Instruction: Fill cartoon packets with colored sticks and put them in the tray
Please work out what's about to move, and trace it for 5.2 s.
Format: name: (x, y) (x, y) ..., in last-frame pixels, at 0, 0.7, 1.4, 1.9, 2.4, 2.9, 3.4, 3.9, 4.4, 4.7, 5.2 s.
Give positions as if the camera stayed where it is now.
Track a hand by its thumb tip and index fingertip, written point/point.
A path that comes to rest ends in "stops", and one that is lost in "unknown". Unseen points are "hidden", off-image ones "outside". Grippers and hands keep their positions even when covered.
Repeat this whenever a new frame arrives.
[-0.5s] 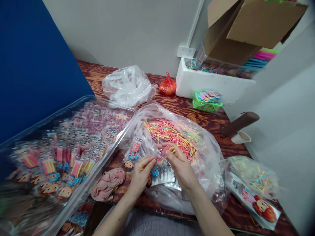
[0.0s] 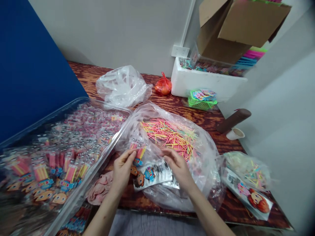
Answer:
cartoon boy packet: (138, 161) (129, 153) (130, 155) stops
bunch of pink and yellow sticks: (141, 153) (131, 147) stops
bunch of pink sticks: hidden hidden (182, 155) (173, 168) (174, 156) hidden hidden hidden hidden hidden (183, 151)
cartoon boy packet: (152, 176) (152, 176) (152, 176) (152, 176) (152, 176) (158, 171) (157, 172) (155, 170) (151, 172) (149, 171) (156, 171)
left hand: (136, 152)/(138, 150) (131, 149)/(128, 142) (137, 153)/(136, 144) (173, 151)/(174, 144) (171, 157)/(176, 149) (160, 173)/(161, 162) (156, 165)/(155, 169) (151, 158)/(154, 158) (147, 155)/(146, 162) (147, 156)/(145, 161) (156, 163)/(158, 164)
right hand: (166, 156)/(162, 151) (178, 151)/(175, 150) (178, 145)/(178, 149) (171, 169)/(170, 171) (169, 161)/(170, 162) (175, 159)/(174, 161) (176, 160)/(173, 162) (176, 160)/(172, 161) (175, 160)/(172, 161) (175, 160)/(172, 162) (183, 146)/(179, 147)

